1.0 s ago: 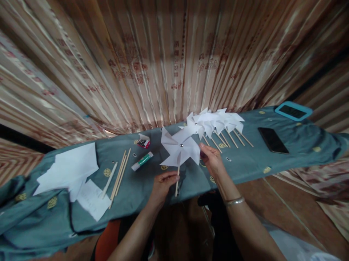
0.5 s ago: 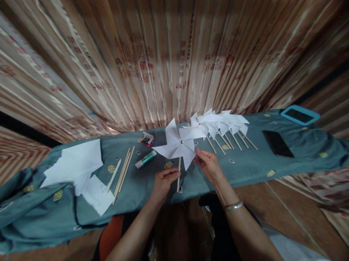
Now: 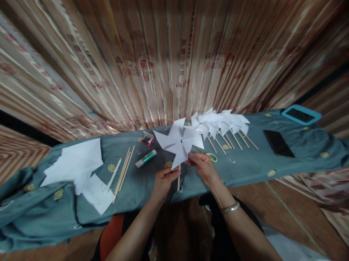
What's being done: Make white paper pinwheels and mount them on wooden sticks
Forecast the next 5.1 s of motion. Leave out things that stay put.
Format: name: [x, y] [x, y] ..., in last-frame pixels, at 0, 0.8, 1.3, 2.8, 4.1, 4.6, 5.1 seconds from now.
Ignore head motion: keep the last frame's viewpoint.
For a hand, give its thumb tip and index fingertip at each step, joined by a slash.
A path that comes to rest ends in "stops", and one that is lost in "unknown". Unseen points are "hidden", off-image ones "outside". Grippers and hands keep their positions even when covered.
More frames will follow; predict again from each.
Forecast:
white paper pinwheel on a wooden stick: [182, 142] [191, 148] [196, 150] [182, 144] stops
left hand: [182, 172]/[181, 169] [185, 177]/[183, 174] [188, 180]/[185, 177] [182, 172]/[181, 170] stops
right hand: [189, 154]/[188, 161] [215, 142]/[207, 145] [209, 146]/[204, 151] [190, 157]/[189, 162] [203, 146]/[202, 145] [195, 153]/[195, 155] [195, 154]/[196, 154]

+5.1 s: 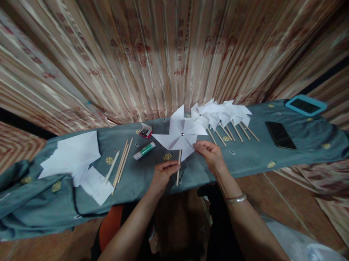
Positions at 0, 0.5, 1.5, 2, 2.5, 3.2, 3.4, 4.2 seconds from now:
white paper pinwheel on a wooden stick: [182, 135] [181, 135] [182, 132] [200, 107] [196, 117] stops
left hand: [182, 166]/[180, 163] [183, 166]/[180, 162] [183, 163]/[181, 159] [183, 164]/[181, 158] [178, 165]/[176, 160] [183, 179]/[183, 185] unknown
right hand: [193, 145]/[195, 146] [192, 146]/[193, 148] [179, 157]/[179, 157] [205, 128]/[206, 130] [204, 129]/[205, 129] [163, 167]/[160, 167] outside [202, 158]/[205, 155]

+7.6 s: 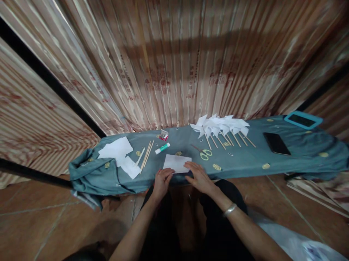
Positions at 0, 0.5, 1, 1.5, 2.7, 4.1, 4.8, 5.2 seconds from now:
square white paper sheet: [177, 163] [175, 162] [173, 161] [172, 160] [173, 160] [179, 161] [177, 161] [178, 153]
left hand: [171, 174]/[176, 172] [172, 180]/[173, 168] [181, 184]/[179, 168] [180, 182]/[178, 167] [179, 182]/[178, 169] [168, 187]/[170, 171] [168, 188]/[171, 170] [172, 181]/[169, 166]
right hand: [187, 175]/[182, 168] [181, 158]/[180, 159] [180, 158]/[180, 159] [180, 157]/[180, 158] [179, 156]/[179, 156] [197, 159]/[194, 153] [183, 159]/[182, 159] [189, 153]/[187, 153]

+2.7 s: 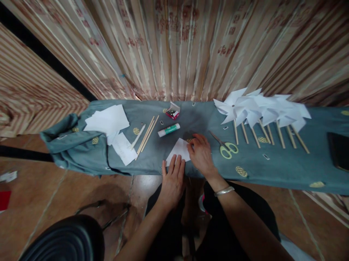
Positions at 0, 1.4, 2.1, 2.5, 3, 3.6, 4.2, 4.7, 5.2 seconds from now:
square white paper sheet: [180, 152] [185, 152] [182, 152] [187, 142] [187, 152] [186, 158] [187, 161] [183, 159] [183, 157]
left hand: [183, 177]/[184, 161] [167, 181]/[174, 163] [167, 182]/[175, 163] [175, 178]/[173, 161] [181, 159]/[160, 147] [178, 164]/[160, 146] [174, 180]/[186, 171] [170, 165]/[173, 164] [183, 179]/[190, 164]
right hand: [189, 145]/[188, 143] [213, 154]/[210, 143] [194, 150]/[192, 148] [205, 144]/[201, 144] [194, 174]/[192, 173] [199, 171]/[189, 164] [200, 170]/[193, 167] [198, 162]/[197, 165] [198, 160]/[196, 159]

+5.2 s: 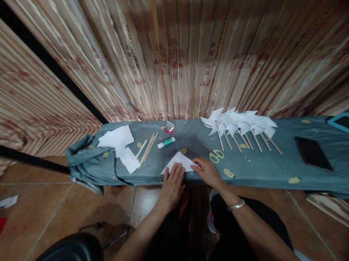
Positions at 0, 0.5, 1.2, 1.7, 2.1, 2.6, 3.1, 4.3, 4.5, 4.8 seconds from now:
square white paper sheet: [179, 163] [179, 163] [178, 163] [179, 162] [179, 162] [180, 162] [181, 164] [178, 169] [177, 170] [177, 174]
right hand: [192, 165]/[191, 164] [191, 164]/[189, 161] [191, 163]/[188, 161] [189, 163]/[188, 160] [186, 168]/[189, 160] [204, 165]/[202, 159] [203, 164]/[201, 159] [195, 165]/[193, 164] stops

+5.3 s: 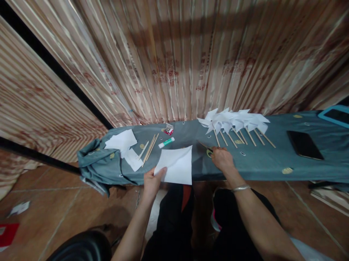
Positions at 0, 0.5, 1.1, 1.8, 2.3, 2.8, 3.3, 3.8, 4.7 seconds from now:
square white paper sheet: [176, 166] [177, 132] [177, 125] [184, 130] [184, 131] [184, 131] [187, 133] [188, 134] [190, 136]
green-handled scissors: [209, 152] [207, 148] [204, 156] stops
left hand: [167, 168]/[165, 171] [170, 138]/[168, 140] [172, 129]/[170, 131] [177, 134]/[176, 134] [178, 134]/[176, 135] [178, 135]/[176, 135] [180, 137]/[178, 137] [181, 138]/[180, 138] [184, 139]/[182, 140]
right hand: [212, 154]/[210, 152] [206, 146]/[205, 144] [200, 158]/[195, 154] [199, 162]/[195, 160] stops

